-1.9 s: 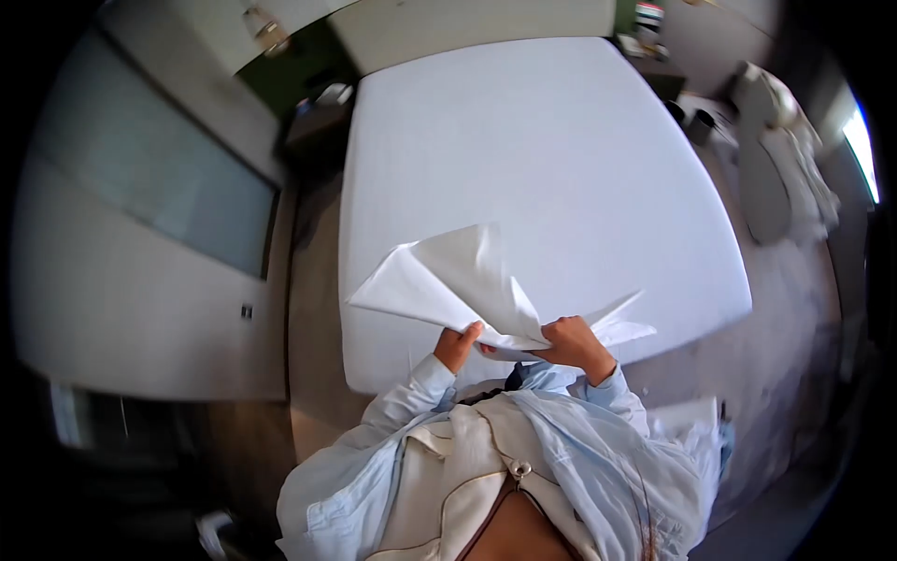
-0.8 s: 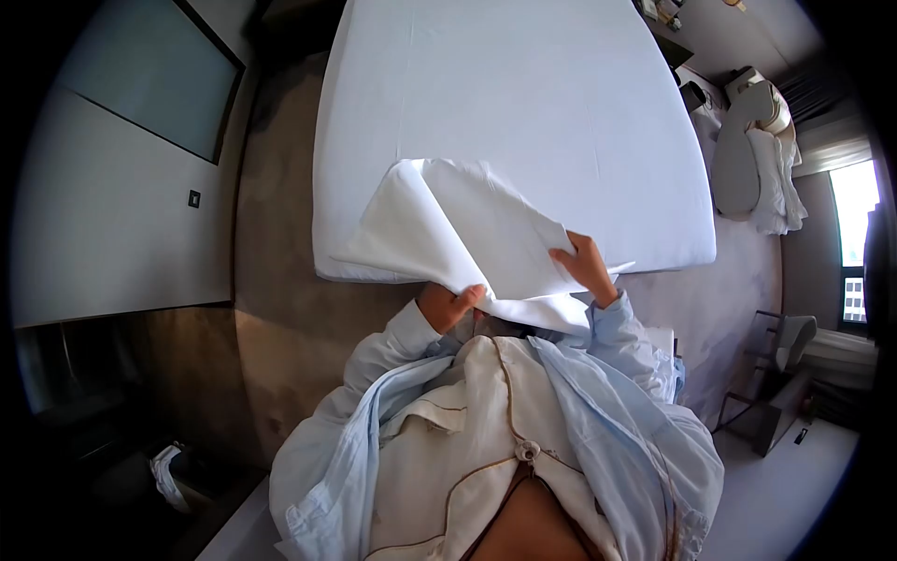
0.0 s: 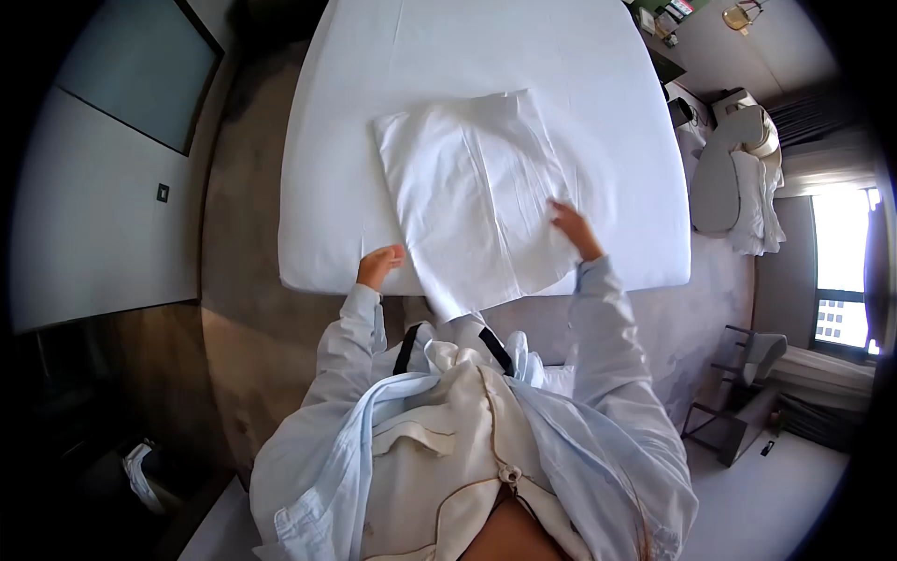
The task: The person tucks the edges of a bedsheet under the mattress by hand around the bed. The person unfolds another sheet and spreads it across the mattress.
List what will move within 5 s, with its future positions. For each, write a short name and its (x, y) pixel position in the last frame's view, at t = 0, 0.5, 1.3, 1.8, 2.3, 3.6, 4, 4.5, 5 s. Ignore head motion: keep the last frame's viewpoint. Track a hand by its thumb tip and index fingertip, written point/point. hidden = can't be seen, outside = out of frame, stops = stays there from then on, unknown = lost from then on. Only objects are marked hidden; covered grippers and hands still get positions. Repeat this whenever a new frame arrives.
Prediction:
white flat bedsheet: (476, 196) (484, 200) (484, 200) (482, 201) (498, 202) (469, 237) (454, 218) (446, 163) (437, 188)
left hand: (389, 249)/(398, 246) (418, 271)/(429, 269) (469, 257)/(471, 256) (513, 292)/(515, 290) (494, 265)/(485, 267) (382, 370)/(384, 364) (260, 291)/(274, 267) (437, 332)/(437, 329) (484, 300)/(479, 302)
right hand: (552, 222)/(550, 202) (536, 301)/(532, 290) (584, 266)/(584, 254) (552, 246)/(562, 239) (524, 283)/(513, 275) (586, 252)/(582, 253) (575, 78)/(572, 77) (570, 1)/outside (513, 280)/(501, 276)

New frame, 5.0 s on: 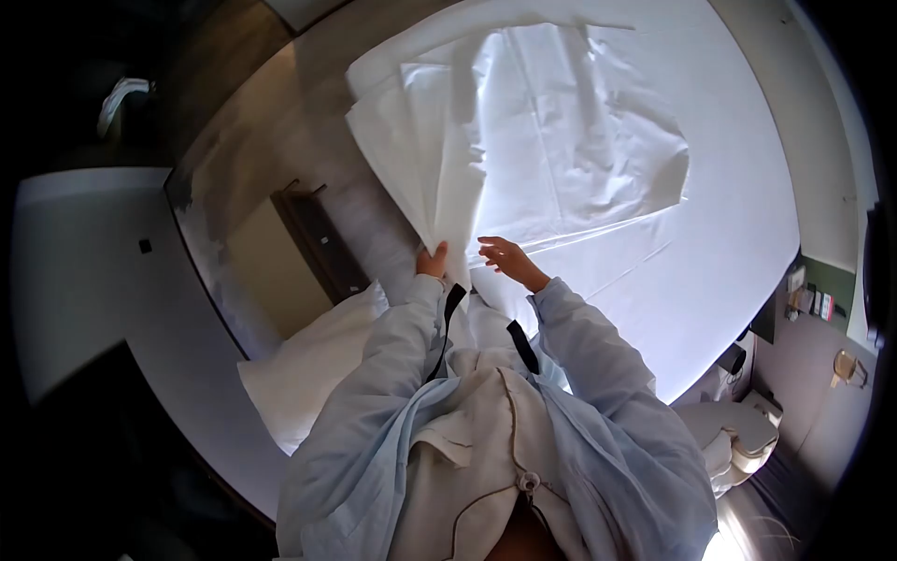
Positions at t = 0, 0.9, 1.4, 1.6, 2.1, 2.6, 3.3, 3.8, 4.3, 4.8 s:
white flat bedsheet: (526, 140) (480, 127) (488, 121) (490, 123) (532, 127) (514, 150) (581, 105) (628, 115) (612, 109) (603, 117)
left hand: (444, 243)/(440, 241) (440, 237)/(452, 244) (433, 237)/(441, 247) (422, 236)/(424, 244) (420, 227)/(420, 234) (411, 198)/(415, 211) (500, 143)/(473, 186) (548, 291)/(582, 211) (519, 237)/(504, 214) (505, 246)/(491, 240)
right hand: (481, 254)/(477, 242) (432, 202)/(442, 215) (442, 200)/(453, 200) (546, 159)/(543, 158) (736, 164)/(752, 157) (458, 257)/(453, 266) (562, 209)/(529, 236) (585, 181)/(564, 186) (533, 166)/(535, 223) (537, 194)/(512, 254)

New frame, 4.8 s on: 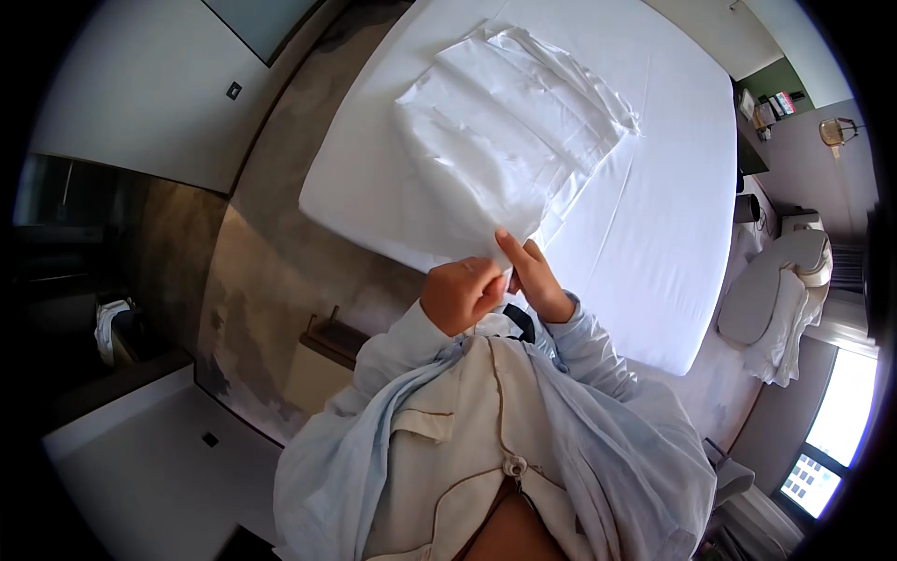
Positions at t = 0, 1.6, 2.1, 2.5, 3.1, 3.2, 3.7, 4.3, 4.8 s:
white flat bedsheet: (507, 137) (549, 190) (554, 201) (553, 181) (507, 166) (507, 166) (505, 172) (490, 173) (333, 84)
left hand: (501, 279)/(490, 281) (199, 230)/(202, 236) (377, 218)/(382, 227) (431, 312)/(435, 318) (341, 283)/(349, 293) (313, 277)/(322, 286) (268, 284)/(275, 290) (280, 213)/(285, 220) (250, 135)/(252, 143)
right hand: (499, 230)/(510, 277) (703, 361)/(701, 363) (629, 278)/(624, 276) (575, 208)/(587, 221) (533, 210)/(533, 206) (491, 213)/(491, 208) (460, 222)/(469, 194) (458, 217)/(472, 201) (262, 140)/(260, 125)

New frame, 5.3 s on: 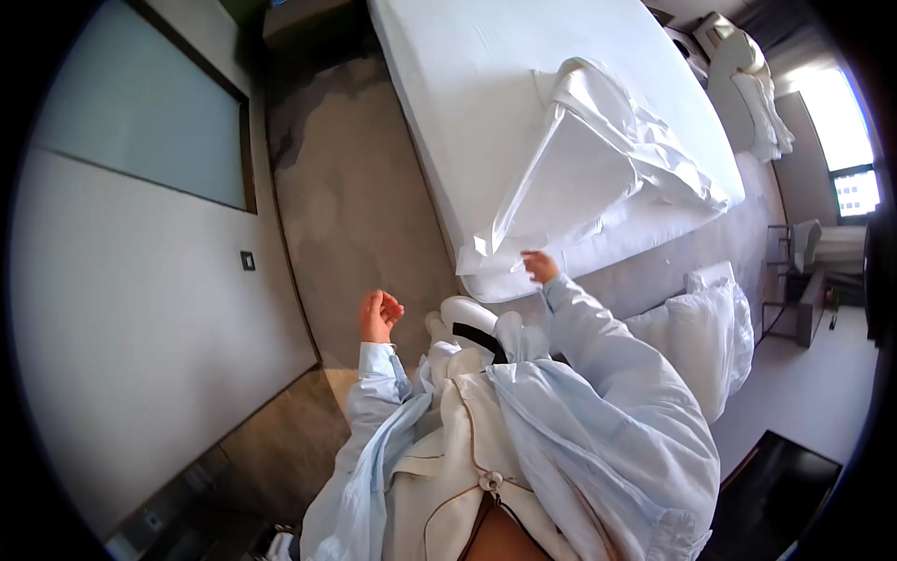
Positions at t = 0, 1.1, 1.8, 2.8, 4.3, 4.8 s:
white flat bedsheet: (589, 161) (592, 69) (565, 138) outside (470, 23) outside
left hand: (376, 289)/(386, 297) (367, 57)/(369, 62) (440, 60)/(439, 68) outside (407, 34)/(407, 38) (415, 8)/(422, 29)
right hand: (523, 264)/(519, 253) (556, 98)/(559, 95) (526, 183)/(547, 179) outside (421, 35)/(427, 36) outside

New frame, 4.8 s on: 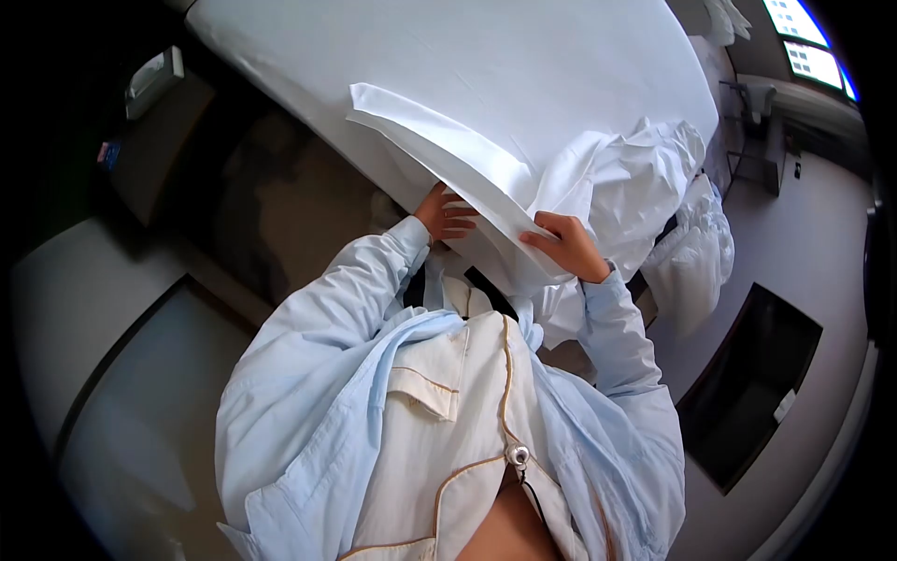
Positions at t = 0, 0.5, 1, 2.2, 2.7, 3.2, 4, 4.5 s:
white flat bedsheet: (568, 203) (612, 227) (585, 196) (555, 160) (470, 50) outside outside (402, 17)
left hand: (444, 176)/(466, 200) (517, 179)/(513, 191) (203, 12)/outside (336, 138)/(364, 127) outside outside outside unknown
right hand: (526, 235)/(537, 234) (614, 236)/(624, 241) (718, 166)/(711, 166) (627, 283)/(620, 280) (517, 87)/(515, 81) outside (430, 30)/(411, 42) outside

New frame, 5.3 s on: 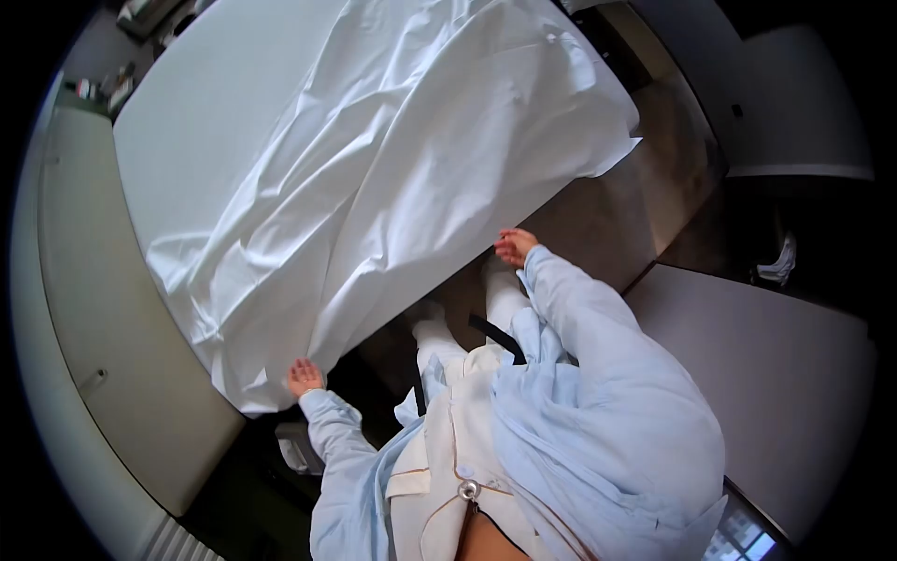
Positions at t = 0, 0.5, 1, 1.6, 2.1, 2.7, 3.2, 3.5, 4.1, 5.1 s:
white flat bedsheet: (392, 189) (392, 189) (392, 189) (392, 189) (392, 189) (392, 189) (392, 189) (392, 189) outside outside
left hand: (288, 369)/(289, 365) (586, 135)/(592, 140) (635, 105)/(636, 110) (702, 42)/(705, 46) (675, 13)/(683, 20) outside outside outside outside outside
right hand: (505, 238)/(500, 232) (694, 221)/(691, 212) (717, 222)/(715, 217) (759, 118)/(756, 115) (728, 27)/(725, 24) outside outside outside outside outside

